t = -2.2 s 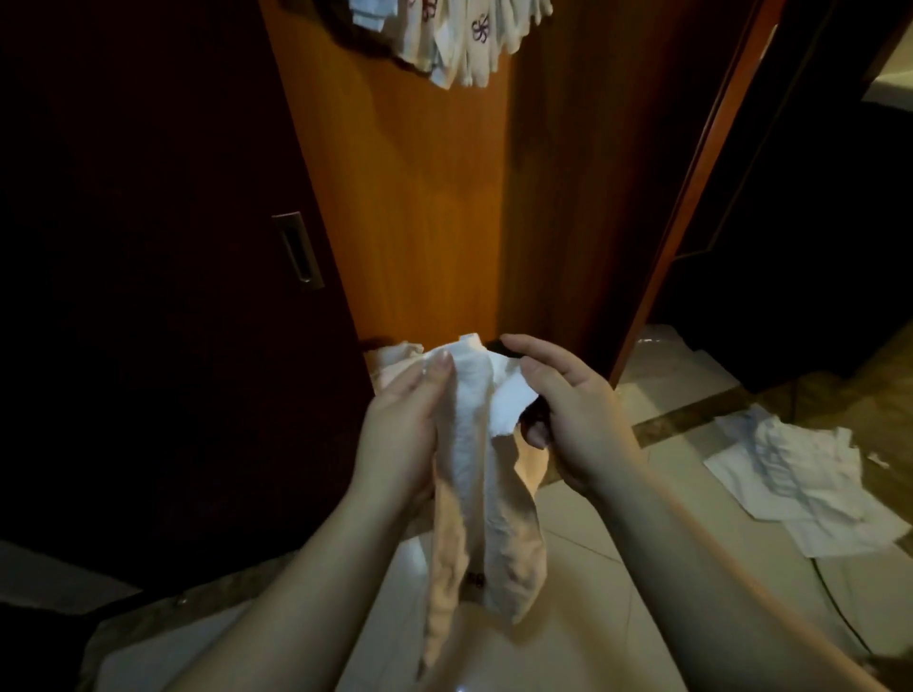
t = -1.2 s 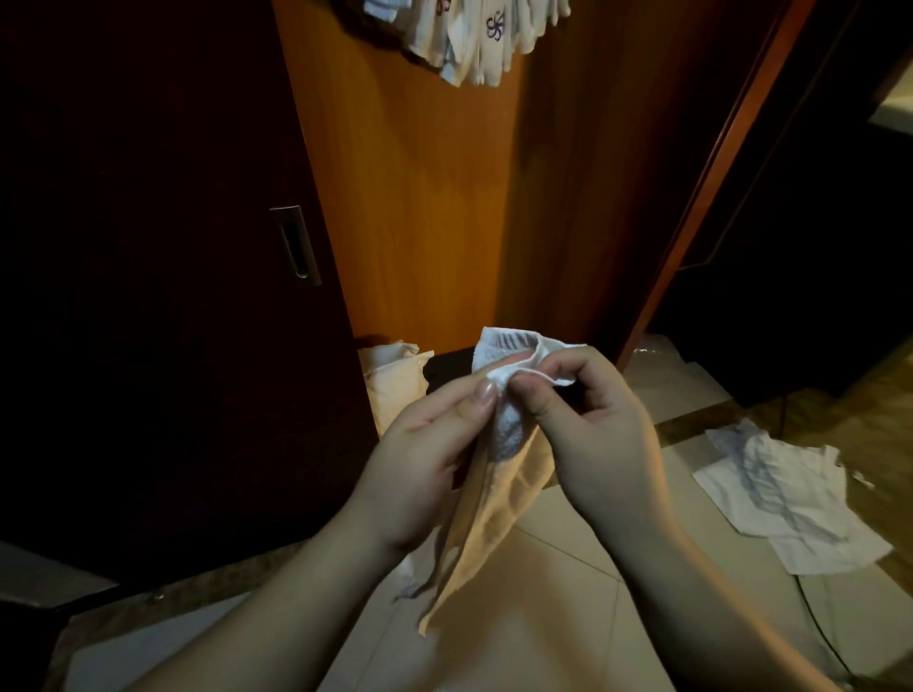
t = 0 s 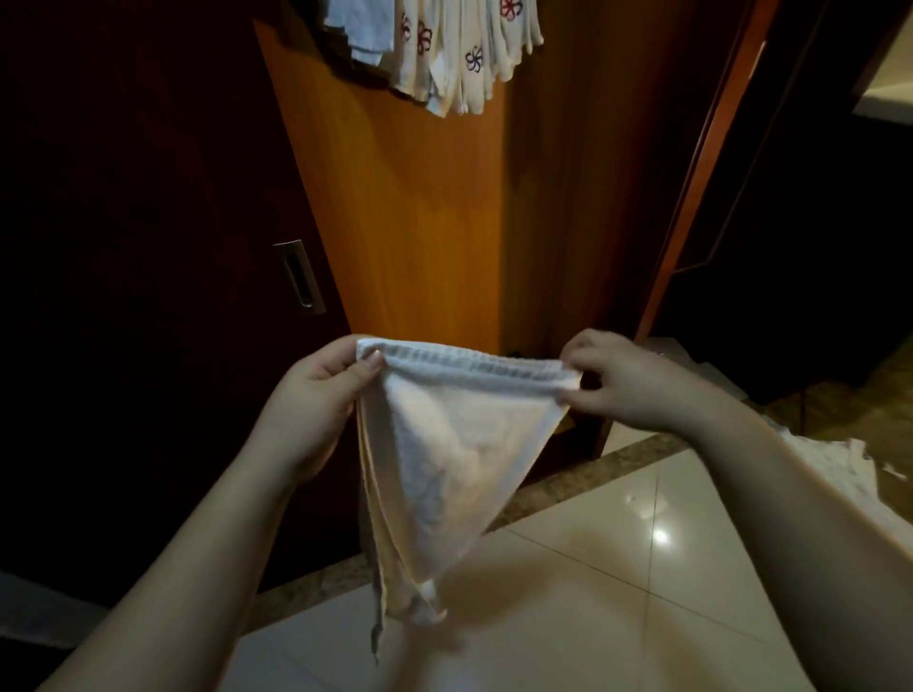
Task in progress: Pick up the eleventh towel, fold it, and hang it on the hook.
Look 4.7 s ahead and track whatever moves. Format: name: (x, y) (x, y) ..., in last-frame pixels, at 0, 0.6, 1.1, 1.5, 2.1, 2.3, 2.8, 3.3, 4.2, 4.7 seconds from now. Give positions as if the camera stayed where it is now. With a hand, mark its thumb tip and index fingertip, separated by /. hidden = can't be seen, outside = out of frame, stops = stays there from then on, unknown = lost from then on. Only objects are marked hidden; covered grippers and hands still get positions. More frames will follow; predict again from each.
white towel with red flower: (449, 457) (472, 400) (494, 367) (499, 400) (492, 461) (496, 491) (487, 495) (494, 487) (533, 381) (542, 425)
left hand: (379, 353)/(407, 351) (369, 252)/(391, 248) (386, 209)/(407, 211) (420, 253)/(441, 254) (443, 382)/(471, 376) (465, 395)/(486, 380) (492, 419)/(510, 393) (479, 361)/(522, 379) (531, 431)/(533, 404) (524, 410)/(541, 388)
right hand: (549, 395)/(554, 385) (563, 265)/(552, 250) (596, 217)/(594, 230) (576, 282)/(556, 288) (533, 372)/(500, 383) (508, 387)/(476, 391) (465, 453)/(491, 373) (497, 398)/(485, 400) (572, 194)/(533, 204) (626, 223)/(587, 233)

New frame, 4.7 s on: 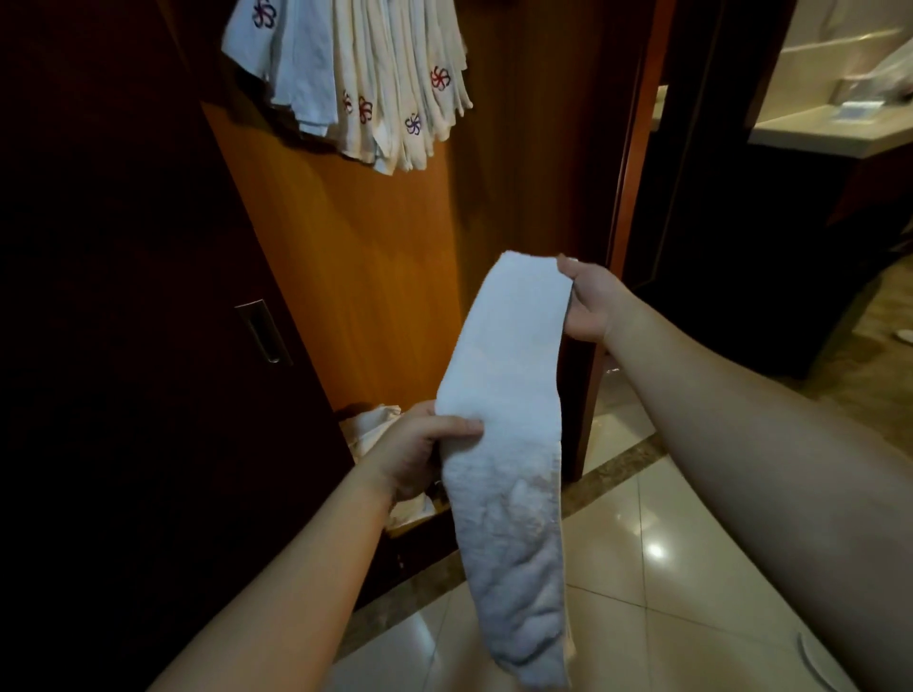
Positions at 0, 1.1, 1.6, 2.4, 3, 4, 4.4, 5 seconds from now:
white towel with red flower: (506, 449) (482, 425) (475, 280) (445, 78) (463, 93) outside outside outside
left hand: (484, 436)/(500, 414) (464, 298)/(466, 312) (353, 227)/(394, 244) (422, 96)/(429, 148) (414, 83)/(429, 100) outside outside outside
right hand: (558, 258)/(527, 269) (476, 351)/(453, 359) (481, 181)/(454, 211) outside/(465, 31) (532, 21)/(540, 66) outside outside outside

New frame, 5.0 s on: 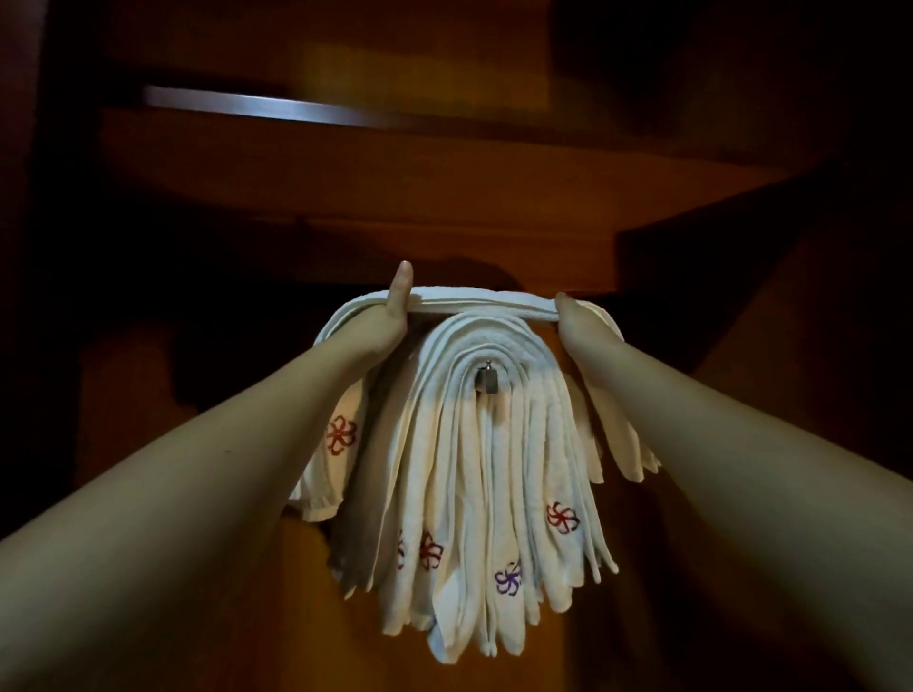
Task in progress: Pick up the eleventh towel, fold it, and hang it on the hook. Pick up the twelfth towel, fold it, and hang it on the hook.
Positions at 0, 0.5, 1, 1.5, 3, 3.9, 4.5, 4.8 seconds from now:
white towel with red flower: (482, 300) (475, 306) (443, 309) stops
left hand: (410, 258)/(420, 330) (388, 332)/(405, 360) (293, 548)/(328, 561) outside/(394, 689) unknown
right hand: (564, 287)/(543, 314) (590, 350)/(570, 376) (597, 511)/(585, 549) outside unknown

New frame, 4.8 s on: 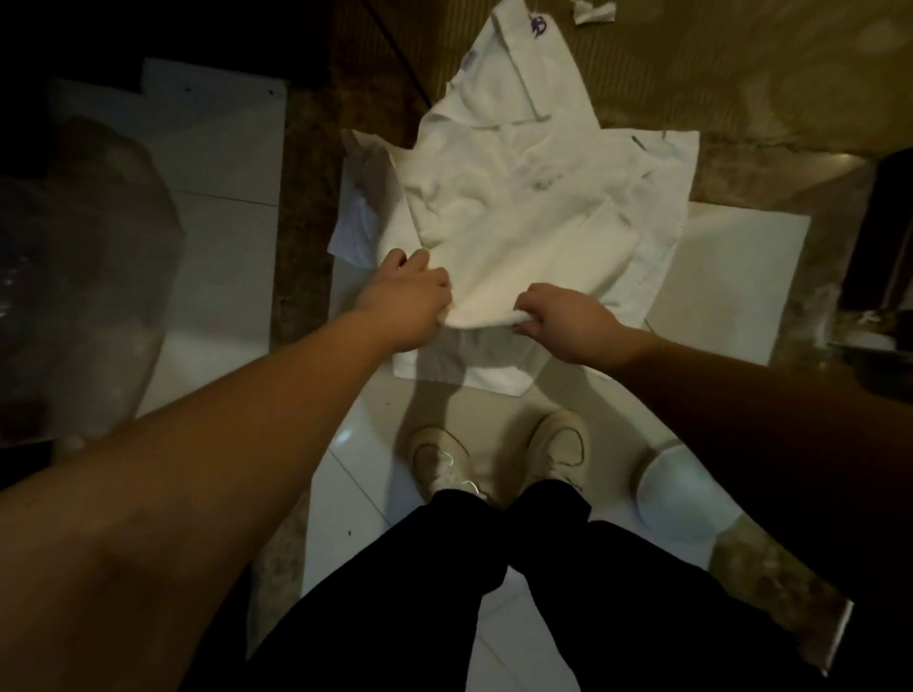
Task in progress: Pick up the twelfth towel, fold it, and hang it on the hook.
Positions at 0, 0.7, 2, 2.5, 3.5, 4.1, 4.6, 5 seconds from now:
white towel with dark flower: (506, 257) (519, 328) hidden hidden hidden hidden hidden hidden
left hand: (436, 311)/(437, 294) (506, 367)/(480, 329) unknown
right hand: (513, 326)/(520, 319) (532, 355)/(557, 327) unknown

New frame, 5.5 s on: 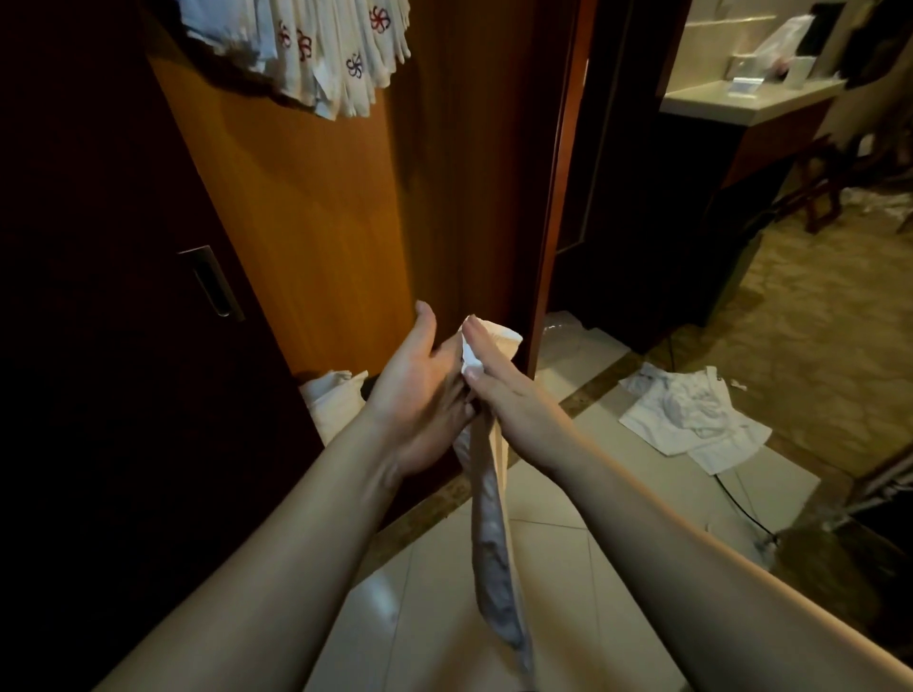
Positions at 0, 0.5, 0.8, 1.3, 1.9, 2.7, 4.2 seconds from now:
white towel with dark flower: (489, 485) (490, 472) (498, 453) (528, 431) (524, 393) (511, 371) (497, 456)
left hand: (437, 306)/(494, 334) (434, 308)/(503, 337) (461, 338)/(449, 334) (474, 370)/(483, 358) (434, 302)/(449, 287) (424, 215)/(451, 228) (413, 324)/(431, 330)
right hand: (461, 367)/(467, 315) (498, 350)/(482, 311) (511, 318)/(505, 314) (574, 287)/(572, 281) (600, 274)/(594, 257) (644, 168)/(617, 176) (573, 316)/(554, 328)

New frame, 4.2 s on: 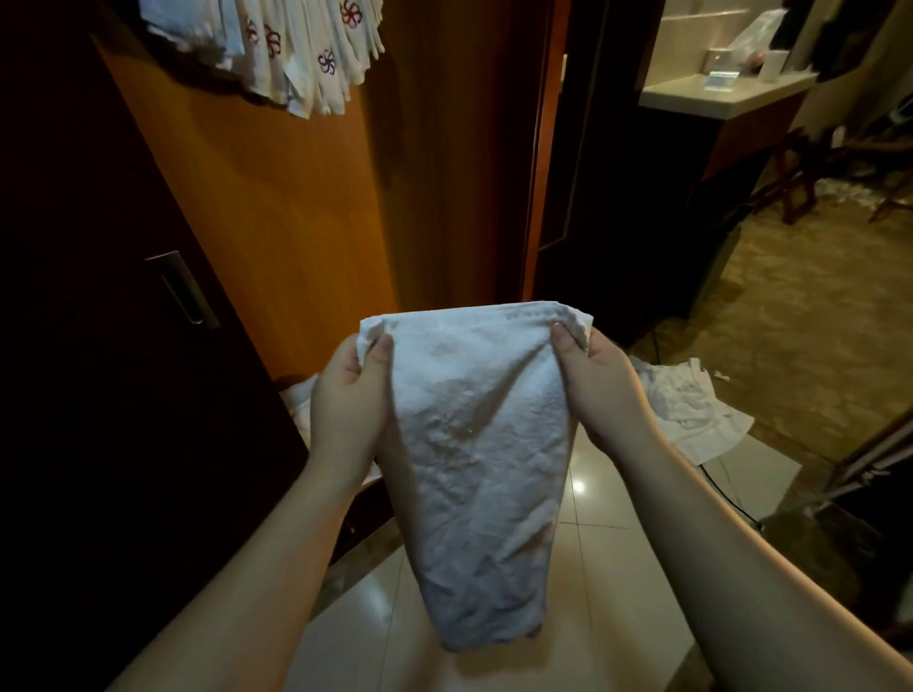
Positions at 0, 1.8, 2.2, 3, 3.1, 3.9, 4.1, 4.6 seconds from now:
white towel with dark flower: (478, 464) (469, 476) (467, 468) (517, 425) (516, 420) (488, 431) (471, 414) (499, 359)
left hand: (387, 330)/(406, 335) (448, 333)/(473, 339) (426, 330)/(456, 333) (465, 326)/(469, 307) (468, 322)/(474, 297) (460, 313)/(449, 308) (488, 246)/(474, 231) (482, 218)/(494, 233)
right hand: (551, 318)/(533, 330) (461, 397)/(446, 419) (456, 392)/(459, 408) (514, 318)/(487, 300) (518, 312)/(492, 292) (513, 302)/(495, 292) (531, 246)/(525, 237) (558, 186)/(499, 221)

